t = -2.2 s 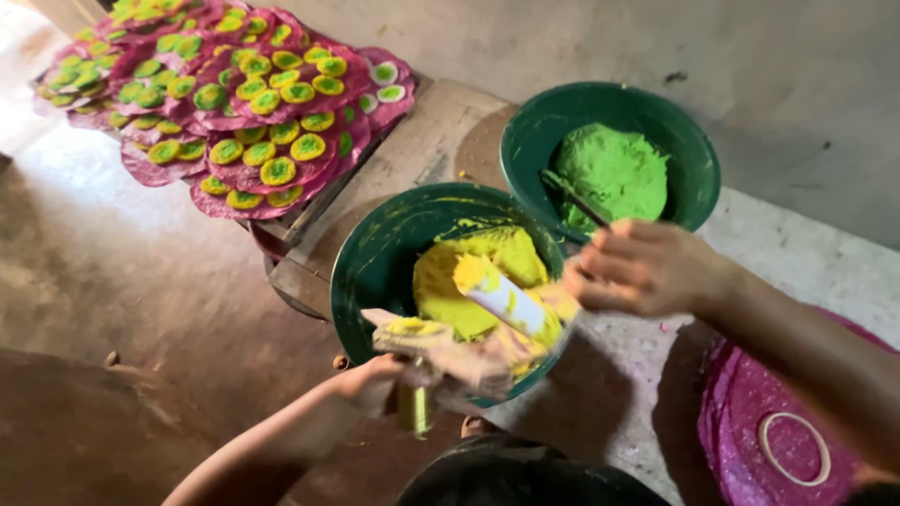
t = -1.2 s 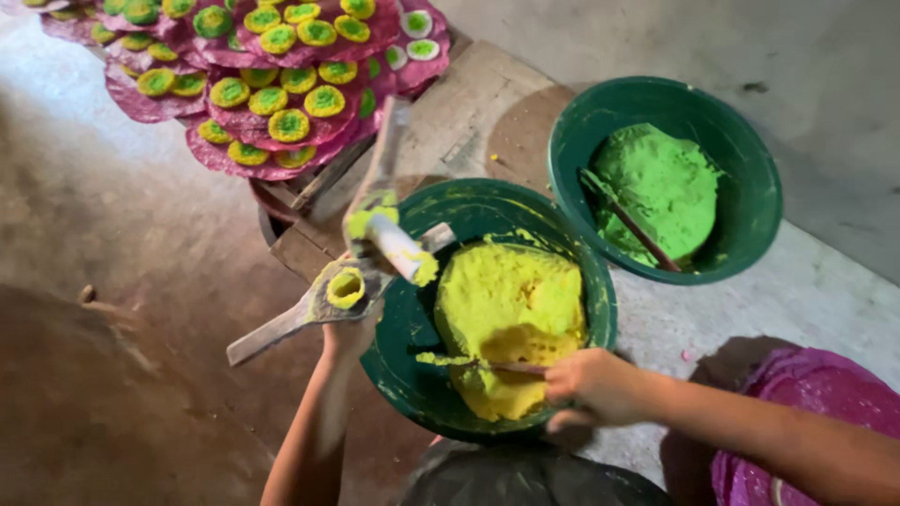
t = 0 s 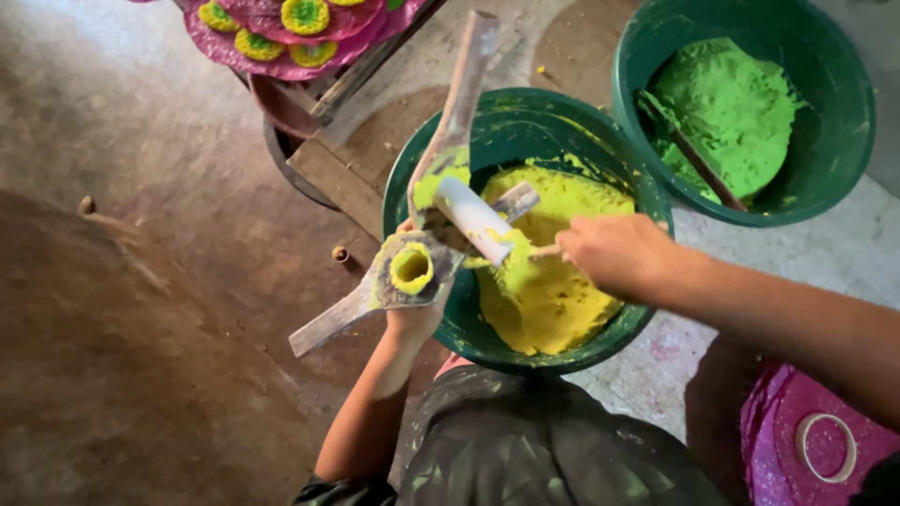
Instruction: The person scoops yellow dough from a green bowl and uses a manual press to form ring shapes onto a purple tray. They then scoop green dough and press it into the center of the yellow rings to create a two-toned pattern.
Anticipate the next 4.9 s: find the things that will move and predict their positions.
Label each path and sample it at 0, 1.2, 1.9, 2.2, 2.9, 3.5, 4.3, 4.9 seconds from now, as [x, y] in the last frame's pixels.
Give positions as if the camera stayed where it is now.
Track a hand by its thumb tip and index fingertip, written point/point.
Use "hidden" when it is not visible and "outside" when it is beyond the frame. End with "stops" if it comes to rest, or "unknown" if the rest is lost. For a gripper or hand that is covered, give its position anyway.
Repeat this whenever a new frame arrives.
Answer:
wooden dough press with brass barrel: [425, 250] [422, 242] [427, 238] [390, 198] [490, 203] [502, 209] [513, 223] [492, 212]
light wooden spatula: [541, 253] hidden hidden [598, 267] [610, 244] [573, 231] [549, 248] [545, 234]
left hand: [455, 262]/[442, 249] [449, 252]/[425, 221] [455, 246]/[429, 211] [424, 198]/[391, 162] [516, 241]/[520, 184] [525, 247]/[527, 169] [537, 252]/[549, 188] [513, 209]/[526, 165]
right hand: [580, 261]/[573, 258] [542, 331]/[542, 320] [528, 313]/[523, 297] [635, 276]/[614, 264] [701, 290]/[681, 268] [653, 275]/[643, 257] [600, 271]/[597, 257] [591, 260]/[583, 241]

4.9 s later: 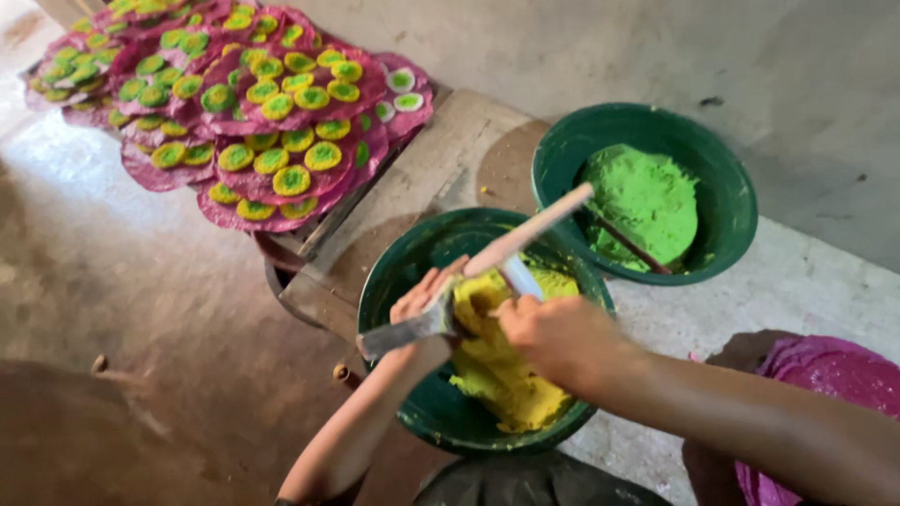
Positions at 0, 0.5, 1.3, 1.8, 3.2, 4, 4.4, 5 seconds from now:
wooden dough press with brass barrel: [453, 301] [432, 243] [488, 252] [693, 418] outside outside outside outside
light wooden spatula: [498, 312] [498, 311] [557, 329] stops
left hand: [469, 296]/[473, 260] [451, 253]/[424, 202] [494, 294]/[499, 269] [689, 438]/[688, 401] outside [813, 349]/[834, 356] [844, 329]/[864, 340] [886, 383]/outside
right hand: [532, 326]/[524, 312] [520, 330]/[504, 294] [583, 309]/[593, 252] [837, 482]/[868, 390] outside outside outside outside

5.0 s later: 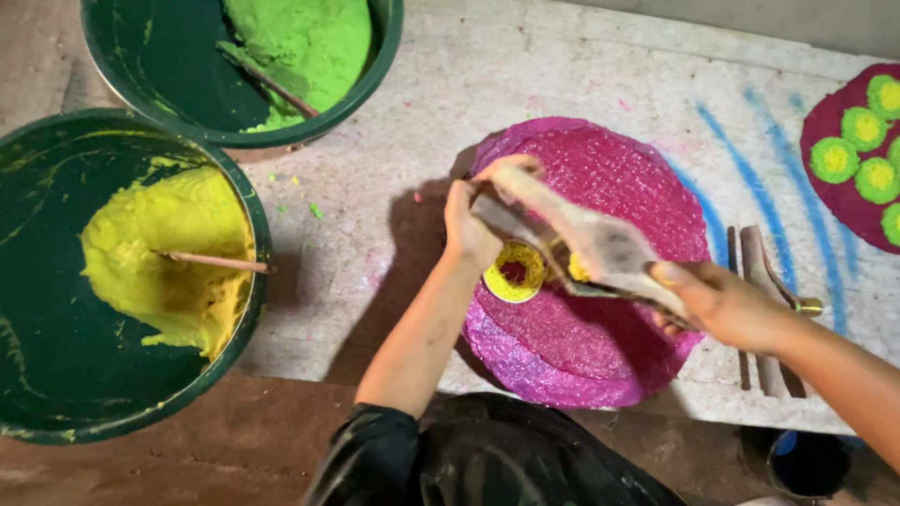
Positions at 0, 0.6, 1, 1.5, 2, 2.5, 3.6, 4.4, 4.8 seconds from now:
wooden dough press with brass barrel: [584, 250] [705, 279] [747, 298] [723, 330] [572, 312] [651, 261] [539, 231] [564, 231] [707, 237]
white ring mold: [513, 271] [518, 284] [566, 267] [566, 267] [566, 267] [521, 254] stops
stack of round purple trays: [584, 261] [584, 261] [568, 272] [572, 265] [583, 261] stops
left hand: [488, 186]/[516, 166] [515, 316]/[504, 232] [488, 189]/[462, 159] [453, 277]/[433, 244] [570, 295]/[574, 277] [509, 292]/[525, 213] [423, 160]/[448, 174] [465, 160]/[494, 168] [516, 292]/[513, 209]
right hand: [654, 265]/[647, 304] [787, 353]/[669, 308] [723, 360]/[675, 363] [716, 376]/[665, 409] [663, 368]/[728, 290] [738, 337]/[645, 304] [591, 248]/[611, 284] [641, 250]/[646, 294] [776, 293]/[687, 289]

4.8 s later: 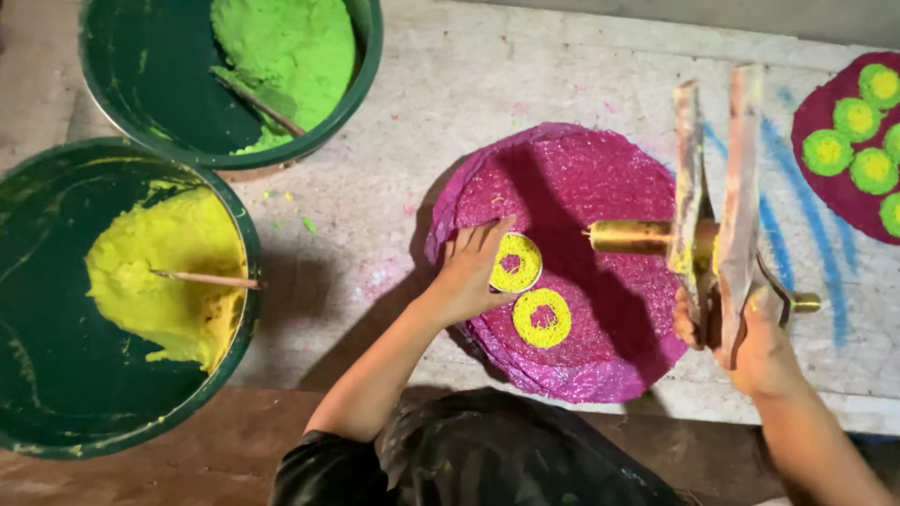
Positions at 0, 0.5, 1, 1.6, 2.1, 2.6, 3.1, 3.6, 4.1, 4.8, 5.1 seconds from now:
wooden dough press with brass barrel: [703, 242] [718, 246] [544, 182] [552, 172] [553, 195] [701, 221] [799, 280] outside [390, 423] [197, 325] [174, 325]
white ring mold: [513, 263] [521, 206] [524, 210] [524, 210] [524, 210] [526, 203] [626, 181] [614, 177] stops
left hand: [515, 301]/[509, 218] [523, 236]/[510, 158] [424, 95]/[461, 124] [435, 100]/[465, 128] [441, 115]/[470, 136] [552, 232]/[517, 161] [700, 244]/[700, 145] outside [340, 423]/[359, 401] [200, 381]/[215, 353] [174, 380]/[189, 351]
right hand: [774, 298]/[686, 293] [775, 304]/[691, 291] [607, 190]/[614, 234] [600, 177]/[613, 201] [605, 192]/[613, 228] [756, 274]/[694, 276] [794, 355]/[730, 339] outside/[718, 505] [607, 486]/[610, 444] [228, 329]/[128, 369] [195, 333]/[90, 367]

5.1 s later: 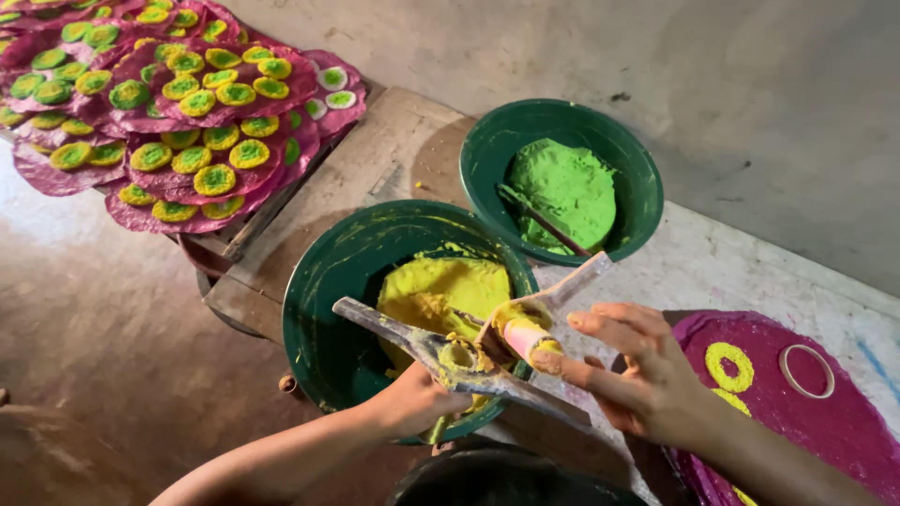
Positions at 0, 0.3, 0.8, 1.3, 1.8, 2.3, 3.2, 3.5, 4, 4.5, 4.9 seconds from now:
wooden dough press with brass barrel: [485, 354] [485, 346] [382, 326] [345, 336] [372, 324] [348, 272] [397, 272] [400, 296] [378, 308] [364, 304] [350, 279]
light wooden spatula: [464, 316] [464, 316] [503, 343] [508, 330] [438, 328] [448, 335] [489, 284] [486, 300] [478, 320] [462, 313] [439, 330]
left hand: [469, 400]/[487, 381] [471, 394]/[488, 377] [401, 347]/[390, 319] [358, 334]/[326, 314] [401, 339]/[383, 295] [362, 296]/[341, 250] [393, 295]/[380, 228] [410, 302]/[384, 245] [413, 335]/[401, 287] [387, 322]/[378, 289] [369, 291]/[342, 253]
right hand: [593, 369]/[552, 364] [605, 366]/[559, 358] [520, 346]/[508, 309] [534, 334]/[518, 335] [471, 350]/[451, 332] [456, 350]/[440, 320] [512, 294]/[491, 292] [503, 302]/[494, 303] [508, 341]/[495, 328] [490, 332]/[483, 322] [456, 346]/[439, 318]

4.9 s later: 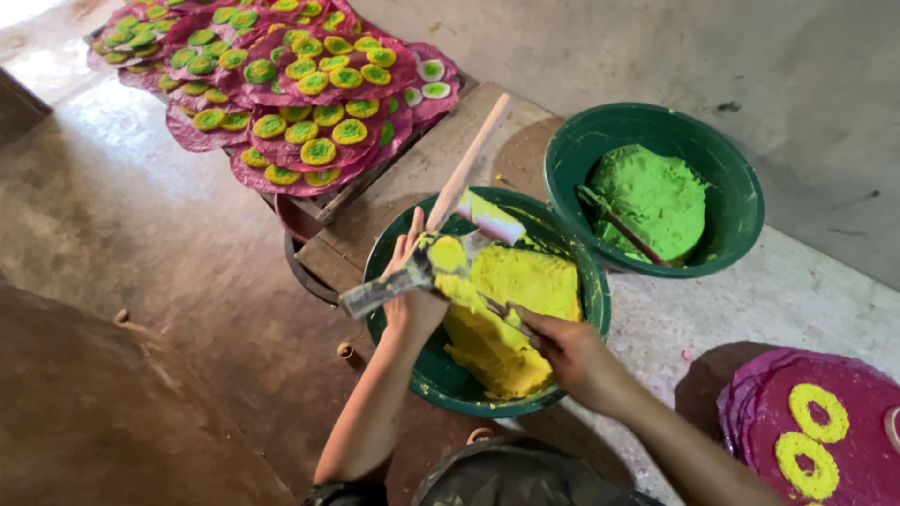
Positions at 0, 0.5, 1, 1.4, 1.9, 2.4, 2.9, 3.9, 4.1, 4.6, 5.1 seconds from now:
wooden dough press with brass barrel: [436, 253] [444, 237] [607, 337] [695, 461] outside outside outside outside outside [892, 456] [892, 427]
light wooden spatula: [509, 318] [523, 320] [537, 311] stops
stack of round purple trays: [818, 433] [818, 433] [818, 433] [818, 433] [818, 433] [859, 503] outside outside stops
left hand: [451, 267]/[433, 227] [452, 264]/[425, 208] [580, 399]/[613, 367] [701, 477]/[720, 444] [839, 495]/[876, 457] [744, 406]/[724, 383] [740, 445]/[705, 379] [867, 357]/outside [858, 342]/[898, 352] [785, 328]/[806, 341] [807, 308]/[824, 327]
right hand: [529, 333]/[515, 304] [551, 343]/[537, 312] [735, 308]/[685, 219] outside/[765, 466] outside outside outside outside outside outside outside

